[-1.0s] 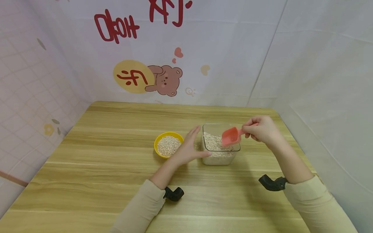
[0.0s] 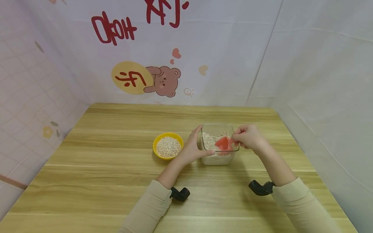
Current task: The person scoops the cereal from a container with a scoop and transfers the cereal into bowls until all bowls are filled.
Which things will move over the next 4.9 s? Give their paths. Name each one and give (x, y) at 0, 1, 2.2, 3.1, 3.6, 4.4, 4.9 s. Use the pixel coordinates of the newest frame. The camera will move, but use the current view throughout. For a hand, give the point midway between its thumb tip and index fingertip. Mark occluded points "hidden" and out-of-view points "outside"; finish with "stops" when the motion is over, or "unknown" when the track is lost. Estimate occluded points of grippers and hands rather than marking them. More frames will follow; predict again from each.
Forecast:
pink plastic scoop: (226, 143) (220, 141) (222, 138) (219, 134) (210, 133) (193, 133) (186, 134)
right hand: (235, 140) (229, 139) (237, 136) (234, 133) (225, 133) (206, 131) (198, 130)

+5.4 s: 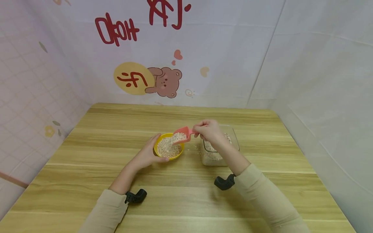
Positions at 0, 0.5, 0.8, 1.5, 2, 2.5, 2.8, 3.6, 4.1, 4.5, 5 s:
pink plastic scoop: (184, 135) (183, 134) (183, 133) (186, 133) (189, 133) (196, 133) (203, 133) (222, 134) (231, 136) (234, 137) (234, 140)
right hand: (193, 130) (190, 128) (190, 128) (195, 129) (201, 130) (211, 131) (218, 132) (236, 134) (242, 134) (245, 134) (241, 135)

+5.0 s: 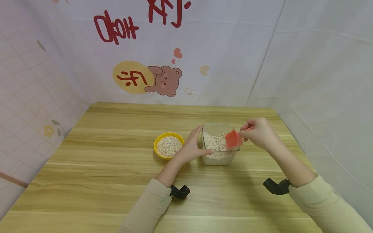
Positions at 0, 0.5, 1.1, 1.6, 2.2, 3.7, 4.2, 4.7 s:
pink plastic scoop: (235, 139) (232, 142) (227, 143) (222, 142) (219, 139) (223, 134) (218, 131) (208, 131)
right hand: (242, 134) (238, 137) (231, 140) (227, 139) (230, 136) (239, 134) (233, 132) (222, 132)

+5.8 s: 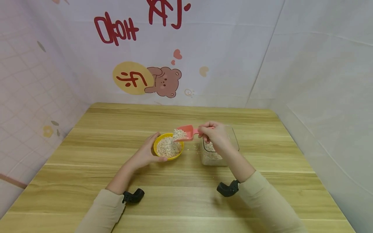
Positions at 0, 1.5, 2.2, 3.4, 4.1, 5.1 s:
pink plastic scoop: (186, 133) (184, 132) (186, 133) (210, 131) (224, 134) (225, 141)
left hand: (163, 145) (163, 147) (163, 147) (178, 144) (196, 142) unknown
right hand: (198, 129) (190, 126) (194, 128) (224, 130) (237, 134) (235, 138)

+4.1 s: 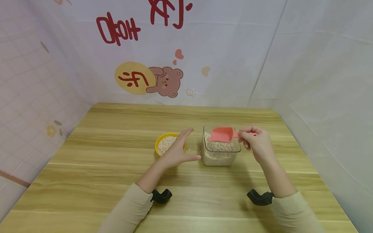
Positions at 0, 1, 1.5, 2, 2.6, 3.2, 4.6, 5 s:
pink plastic scoop: (226, 134) (227, 141) (224, 142) (222, 141) (218, 140) (217, 137) (223, 134) (223, 133)
right hand: (239, 134) (237, 138) (234, 139) (231, 137) (226, 135) (226, 133) (237, 133) (238, 133)

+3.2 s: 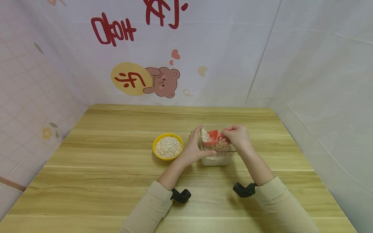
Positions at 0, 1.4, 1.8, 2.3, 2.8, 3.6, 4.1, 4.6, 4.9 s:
pink plastic scoop: (214, 137) (220, 134) (220, 133) (217, 131) (210, 130) (193, 130) (186, 132) (181, 132) (180, 131)
right hand: (223, 132) (234, 133) (235, 132) (232, 130) (225, 129) (206, 127) (198, 127) (189, 127) (187, 127)

